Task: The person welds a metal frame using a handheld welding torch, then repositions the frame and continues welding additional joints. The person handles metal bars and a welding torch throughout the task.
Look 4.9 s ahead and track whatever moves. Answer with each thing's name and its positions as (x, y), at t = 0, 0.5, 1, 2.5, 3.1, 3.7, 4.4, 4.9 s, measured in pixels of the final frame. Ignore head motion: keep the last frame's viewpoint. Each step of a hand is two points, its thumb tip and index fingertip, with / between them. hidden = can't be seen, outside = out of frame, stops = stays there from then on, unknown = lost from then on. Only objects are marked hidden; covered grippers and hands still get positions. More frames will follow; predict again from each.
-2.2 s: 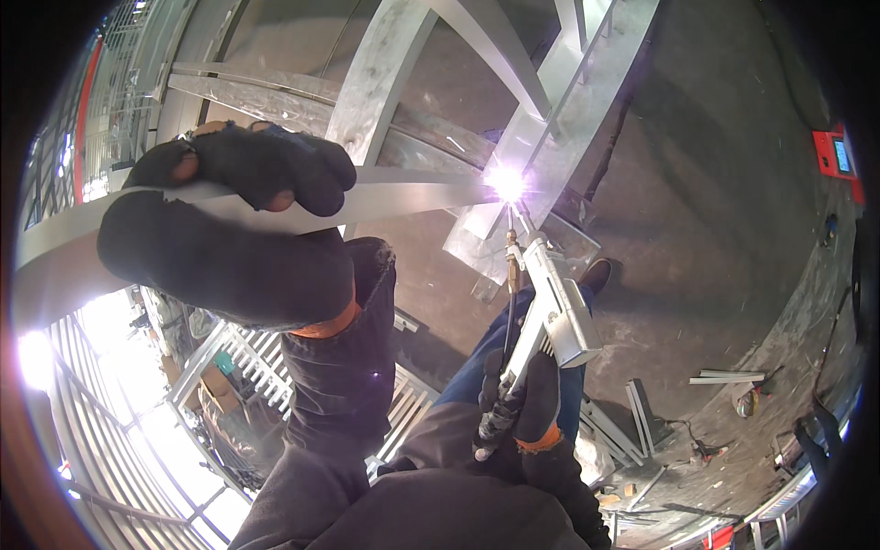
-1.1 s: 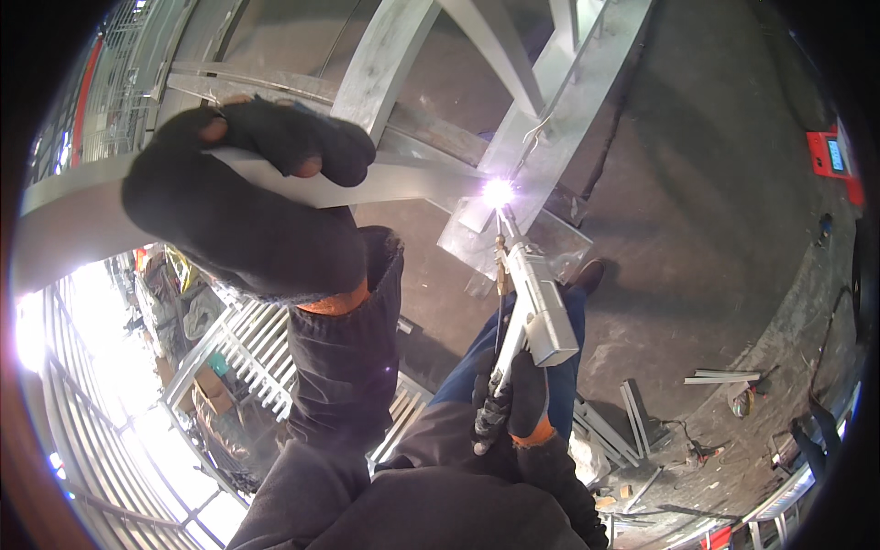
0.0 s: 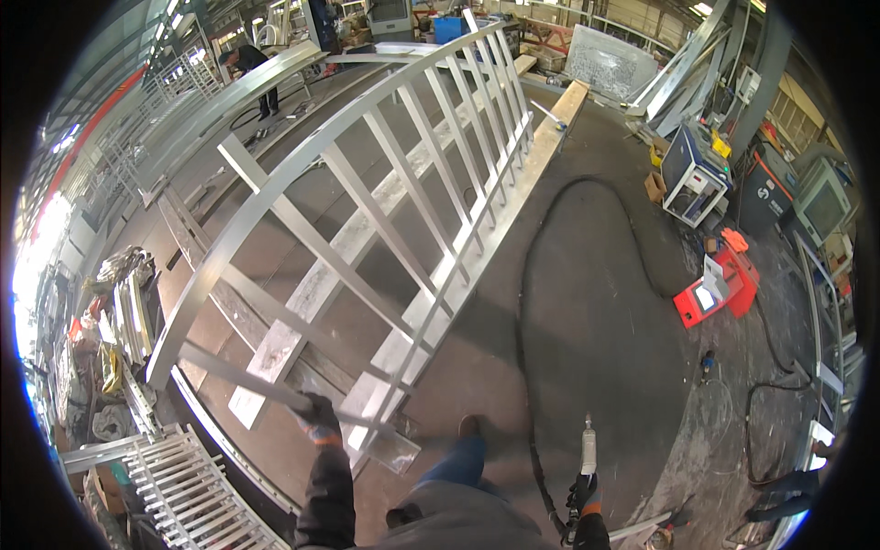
silver metal fence frame: (399, 192) (386, 176) (412, 218) (468, 145) (446, 155) (443, 162) (428, 197) (429, 197)
handheld welding torch: (588, 456) (552, 341) (581, 306) (646, 250) (645, 155) (622, 147) (585, 105) (551, 104)
left hand: (315, 396)/(301, 390) (290, 377)/(285, 379) (321, 421)/(323, 422) (463, 132)/(448, 128) (419, 143)/(421, 145) (413, 144)/(409, 150) (386, 182)/(379, 193) (396, 164)/(389, 174)
right hand: (579, 472)/(579, 477) (552, 364)/(550, 373) (579, 328)/(577, 340) (636, 292)/(638, 300) (649, 184)/(649, 185) (633, 176)/(634, 175) (595, 122)/(595, 121) (559, 118)/(559, 116)

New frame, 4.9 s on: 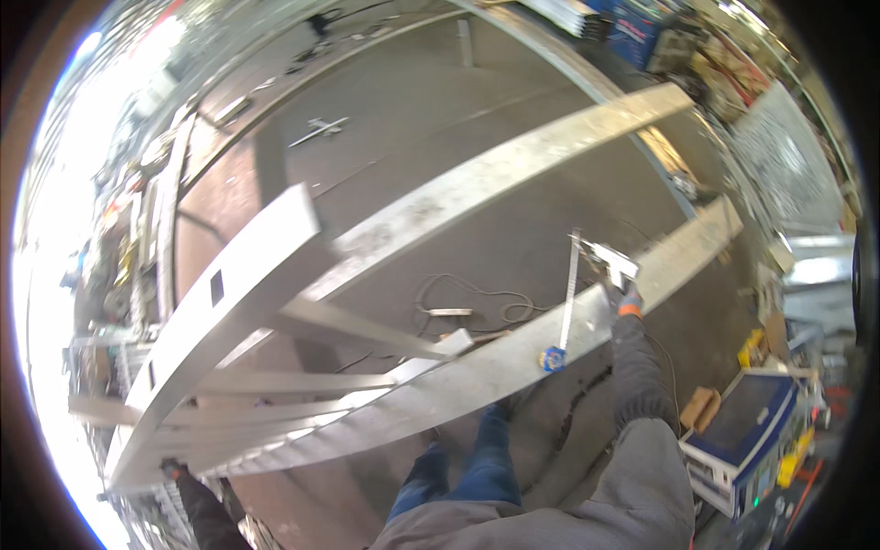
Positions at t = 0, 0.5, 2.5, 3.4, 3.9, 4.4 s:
silver metal fence frame: (234, 412) (216, 389) (92, 500) (67, 373) (66, 455) (117, 449)
handheld welding torch: (612, 263) (600, 300) stops
left hand: (163, 435)/(166, 431) (178, 399)/(192, 408) (67, 420)/(58, 418) (117, 498)/(119, 486) unknown
right hand: (616, 283)/(622, 275) (541, 347)/(539, 333) unknown

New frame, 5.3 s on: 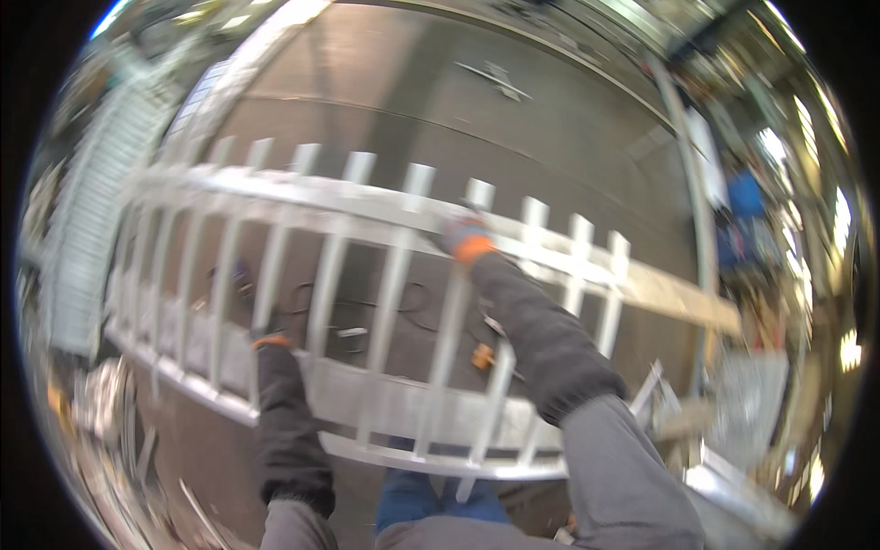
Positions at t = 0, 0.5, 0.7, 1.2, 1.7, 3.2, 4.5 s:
silver metal fence frame: (330, 289) (357, 302) (358, 303) (378, 312) (377, 315) (389, 332) (438, 360)
handheld welding torch: (664, 401) (664, 401) (664, 401) (664, 401) (664, 401) (681, 413) (584, 442)
left hand: (260, 313)/(271, 307) (251, 327)/(269, 322) (311, 360)/(306, 354) (377, 406)/(360, 391) (379, 401)/(357, 383) (370, 431)/(331, 437) (335, 421)/(319, 438)
right hand: (440, 233)/(450, 234) (436, 230)/(435, 222) (424, 258)/(421, 244) (527, 538)/(527, 537) (563, 521)/(568, 519) (667, 453)/(664, 440) (605, 458)/(604, 474)

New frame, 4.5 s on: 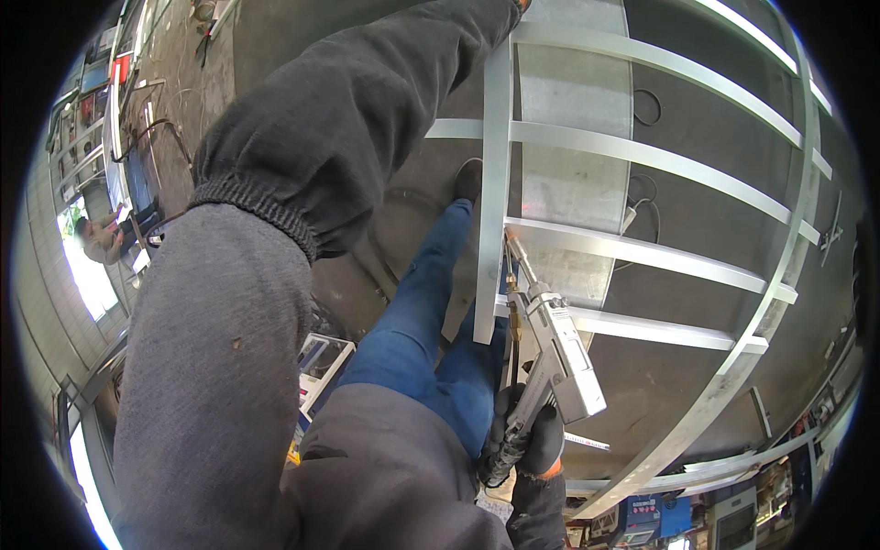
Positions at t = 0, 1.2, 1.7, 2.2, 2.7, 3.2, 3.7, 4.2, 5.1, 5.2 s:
silver metal fence frame: (646, 96) (642, 101) (642, 98) (643, 100) (644, 104) (643, 105) (643, 105) (645, 105) (650, 87) (651, 75)
handheld welding torch: (557, 355) (549, 356) (552, 355) (555, 358) (549, 365) (569, 354) (565, 355) (565, 354) (606, 336) (604, 304)
right hand: (554, 407)/(502, 405) (536, 404)/(508, 397) (528, 406)/(514, 395) (556, 403)/(514, 404) (527, 413)/(514, 406) (576, 406)/(517, 403) (570, 398)/(518, 404) (574, 397)/(523, 402) (607, 403)/(539, 377) (609, 371)/(546, 335)

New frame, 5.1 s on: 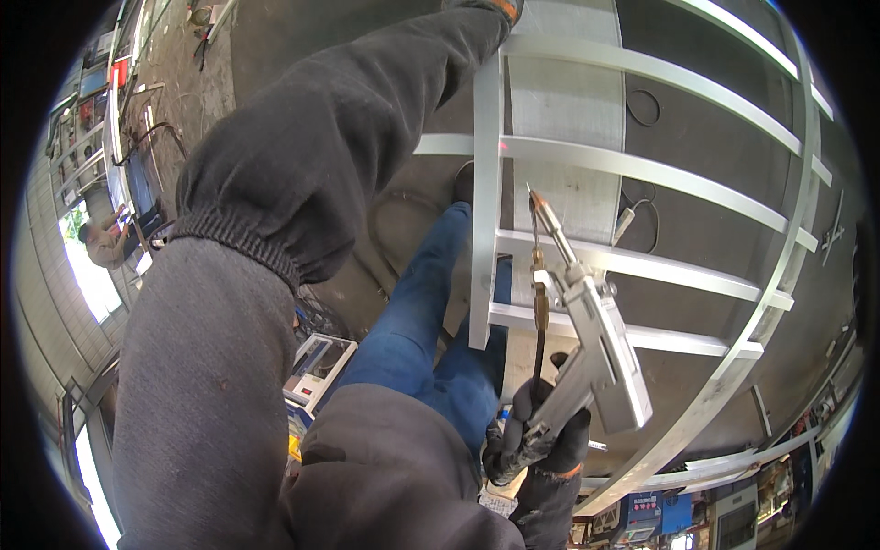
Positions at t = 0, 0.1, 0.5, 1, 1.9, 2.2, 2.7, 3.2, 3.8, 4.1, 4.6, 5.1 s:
silver metal fence frame: (643, 96) (645, 86) (643, 74) (645, 74) (645, 73) (651, 74) (665, 49) stops
handheld welding torch: (597, 344) (595, 311) (591, 277) (574, 282) (572, 299) (577, 315) (397, 278) (396, 251) (397, 240) (392, 242) (397, 248) (398, 261)
left hand: outside outside outside outside outside outside (494, 1)/outside (341, 261)/(343, 267) (342, 277)/(345, 286) stops
right hand: (592, 412)/(529, 384) (594, 383)/(536, 345) (597, 339)/(546, 302) (570, 344)/(518, 339) (562, 356)/(521, 364) (545, 384)/(514, 373) (367, 336)/(407, 296) (360, 294)/(408, 266) (362, 289)/(409, 265) (362, 289)/(408, 263) (363, 294)/(410, 270) (364, 306)/(414, 282)

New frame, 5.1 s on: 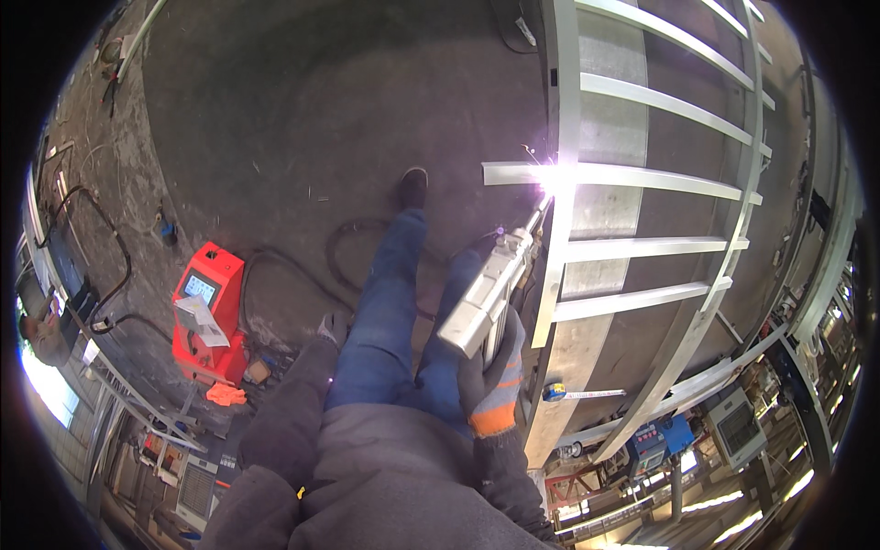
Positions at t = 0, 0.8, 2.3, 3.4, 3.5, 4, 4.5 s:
silver metal fence frame: (663, 80) (663, 80) (659, 45) (658, 44) (659, 46) (661, 45) (658, 18)
handheld welding torch: (490, 291) (562, 296) (660, 196) (654, 209) (655, 211) (685, 212) (698, 126)
left hand: (348, 319)/(346, 323) (361, 144)/(356, 139) outside outside outside outside outside
right hand: (470, 345)/(508, 307) (531, 366)/(545, 325) (700, 236)/(635, 237) (694, 244)/(622, 244) (693, 248)/(621, 243) (721, 262)/(648, 237) (732, 174)/(667, 149)

